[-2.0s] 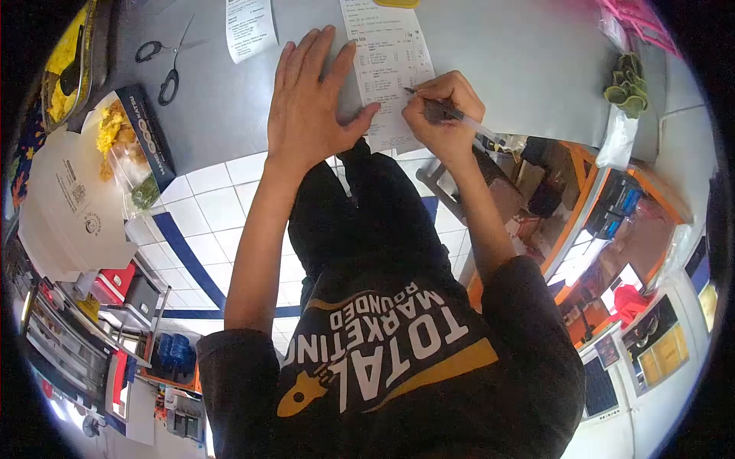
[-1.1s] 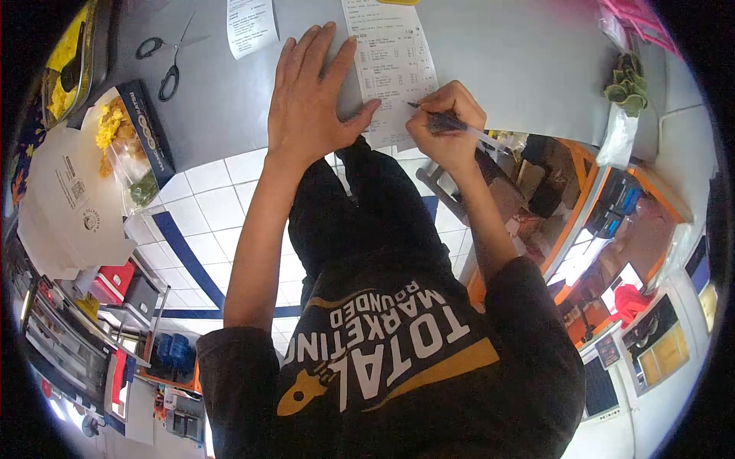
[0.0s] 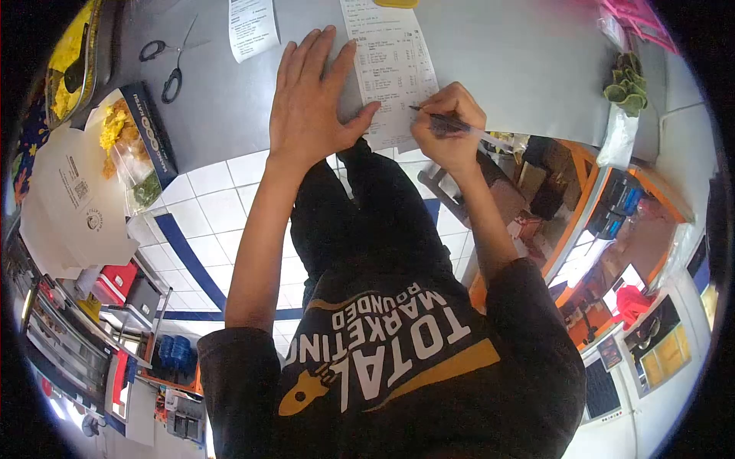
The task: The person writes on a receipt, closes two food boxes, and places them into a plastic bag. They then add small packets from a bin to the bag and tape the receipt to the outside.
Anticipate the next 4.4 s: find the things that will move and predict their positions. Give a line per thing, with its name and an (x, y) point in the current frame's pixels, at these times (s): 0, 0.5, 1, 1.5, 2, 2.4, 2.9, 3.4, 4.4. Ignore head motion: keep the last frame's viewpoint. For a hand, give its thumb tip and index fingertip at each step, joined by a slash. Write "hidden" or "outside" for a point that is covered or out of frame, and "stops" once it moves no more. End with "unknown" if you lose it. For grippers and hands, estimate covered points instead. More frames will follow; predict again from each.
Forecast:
black pen: (452, 124) (521, 27) stops
orange Mang Katsu food box: (131, 153) (131, 153) (178, 164) (182, 115) (160, 119) (163, 115) (188, 118) (192, 116) (206, 113)
left hand: (370, 102)/(358, 44) (154, 208)/(171, 204) (165, 226)/(166, 216) (158, 183)/(146, 166) (74, 118)/(98, 93) (72, 101)/(88, 91) (134, 139)/(113, 106) (110, 142)/(126, 125) (174, 171)/(179, 125)
right hand: (422, 108)/(433, 110) (522, 40)/(540, 38) (196, 150)/(203, 130) (188, 44)/(217, 17) (163, 28)/(171, 21) (156, 23)/(170, 17) (206, 116)/(216, 69) (230, 86)/(238, 81) (239, 140)/(263, 94)

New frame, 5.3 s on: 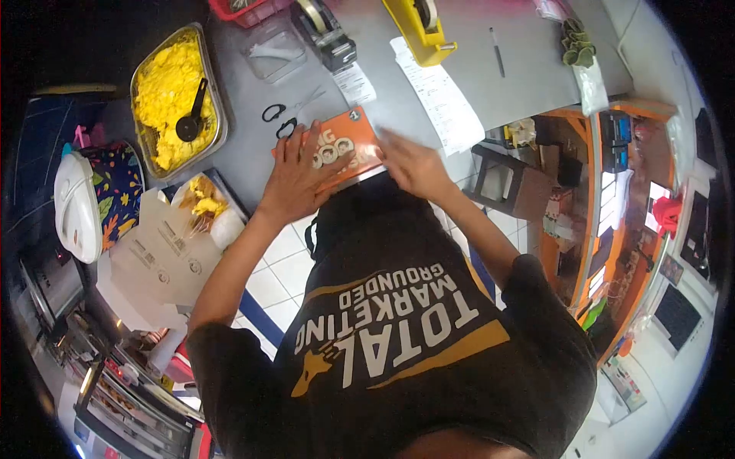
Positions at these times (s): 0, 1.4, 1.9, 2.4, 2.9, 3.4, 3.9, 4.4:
orange Mang Katsu food box: (331, 153) (337, 148) (337, 147) (363, 153) (537, 71) (533, 81) stops
orange Mang Katsu food box: (209, 215) (209, 215) (209, 215) (209, 215) (222, 221) (296, 186) (292, 174) (284, 172)
left hand: (336, 185)/(351, 153) (345, 178)/(354, 142) (346, 176)/(356, 144) (277, 249)/(270, 250) (256, 247)/(247, 242) (271, 213)/(260, 207) (230, 180)/(223, 168) (222, 153)/(234, 147)
right hand: (392, 161)/(378, 140) (358, 169)/(359, 176) (368, 167)/(384, 158) (380, 165)/(368, 117) (530, 76)/(558, 66) (334, 121)/(337, 92) (326, 104)/(314, 98) (299, 97)/(298, 96)

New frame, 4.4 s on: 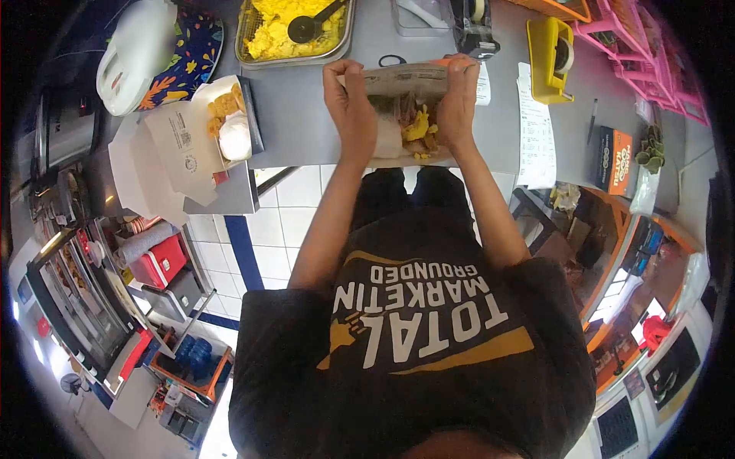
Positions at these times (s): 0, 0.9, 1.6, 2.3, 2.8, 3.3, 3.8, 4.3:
orange Mang Katsu food box: (404, 117) (414, 125) (420, 132) (424, 128) (426, 126) (428, 122) stops
left hand: (354, 65)/(362, 68) (345, 120)/(349, 116) (378, 162)/(397, 114) (384, 159)/(412, 131) (399, 156)/(427, 129) (406, 155)/(428, 124) (417, 152)/(434, 118) (416, 151)/(435, 117)
right hand: (454, 62)/(445, 60) (465, 111)/(456, 105) (432, 162)/(449, 139) (451, 161)/(456, 132) (492, 39)/(489, 39) (488, 58)/(481, 58) (454, 144)/(448, 145) (428, 150)/(428, 146)

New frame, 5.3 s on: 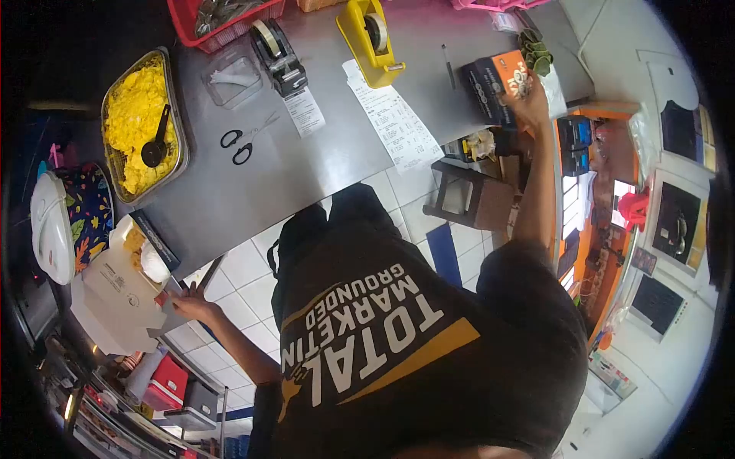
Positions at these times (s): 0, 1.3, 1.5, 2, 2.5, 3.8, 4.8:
orange Mang Katsu food box: (145, 250) (225, 216) (220, 218) (228, 218) (237, 219) (245, 220) (250, 198)
left hand: (169, 291)/(171, 292) (180, 222)/(187, 212) (169, 218)/(178, 209) (182, 202)/(185, 202) (225, 242)/(212, 221) (248, 253)/(233, 211) (254, 232)/(253, 199)
right hand: (498, 90)/(520, 66) (233, 152)/(226, 145) (226, 140)/(222, 144) (225, 146)/(225, 145) (277, 186)/(274, 161) (295, 214)/(293, 196) (292, 187)/(295, 164)

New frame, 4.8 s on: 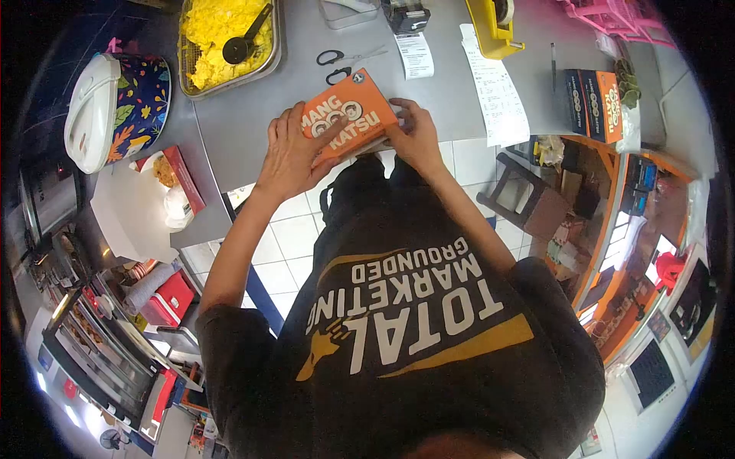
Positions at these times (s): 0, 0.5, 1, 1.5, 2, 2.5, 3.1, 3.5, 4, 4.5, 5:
clear plastic bag: hidden hidden hidden hidden hidden hidden (622, 128) (628, 126) (682, 200) (611, 245) (576, 230)
left hand: (333, 156)/(344, 121) (339, 153)/(352, 119) (342, 149)/(352, 114) (350, 144)/(353, 108) (352, 141)/(349, 104) (363, 135)/(353, 98) (550, 116)/(546, 83) (567, 130)/(569, 105) (607, 198)/(592, 144) (580, 277)/(586, 240) (548, 244)/(550, 217)
right hand: (384, 124)/(391, 103) (395, 137)/(385, 116) (405, 2)/(408, 7) (422, 31)/(423, 32) (362, 134)/(366, 143) (377, 132)/(388, 128) (620, 117)/(620, 118) (636, 117)/(635, 117) (701, 204)/(696, 190) (658, 197)/(651, 190) (629, 202)/(621, 196)

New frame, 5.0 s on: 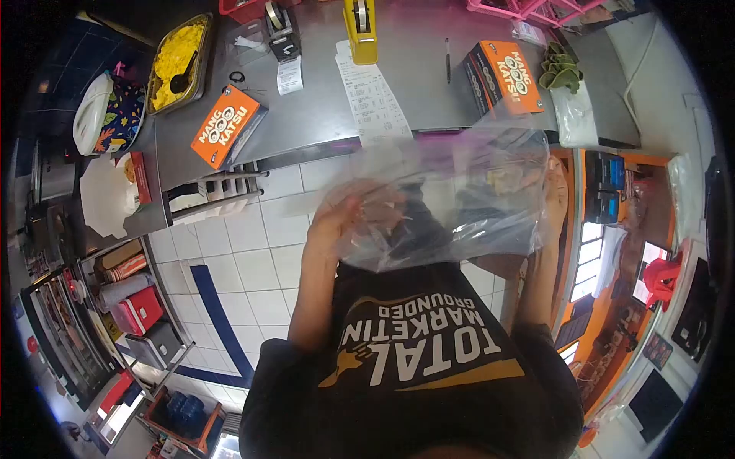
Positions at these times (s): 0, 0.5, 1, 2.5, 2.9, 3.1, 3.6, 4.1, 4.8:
orange Mang Katsu food box: (510, 78) (510, 78) (510, 78) (510, 78) (510, 78) (511, 78) (545, 163) (569, 118) (553, 113)
clear plastic bag: (442, 201) (381, 201) (357, 211) (424, 207) (494, 195) (543, 194) (589, 175) (597, 142) (572, 120)
left hand: (351, 198)/(383, 182) (406, 192)/(408, 208) (372, 194)/(378, 212) (386, 189)/(380, 197) (477, 149)/(461, 108) (536, 87)/(506, 33) (576, 176)/(574, 129) (588, 99)/(575, 99) (580, 117)/(575, 87)
right hand: (547, 165)/(534, 162) (403, 222)/(412, 200) (387, 221)/(388, 208) (453, 205)/(463, 182) (544, 208)/(545, 206) (559, 205)/(562, 211) (600, 177)/(606, 174) (599, 209)/(602, 197) (583, 90)/(587, 84)

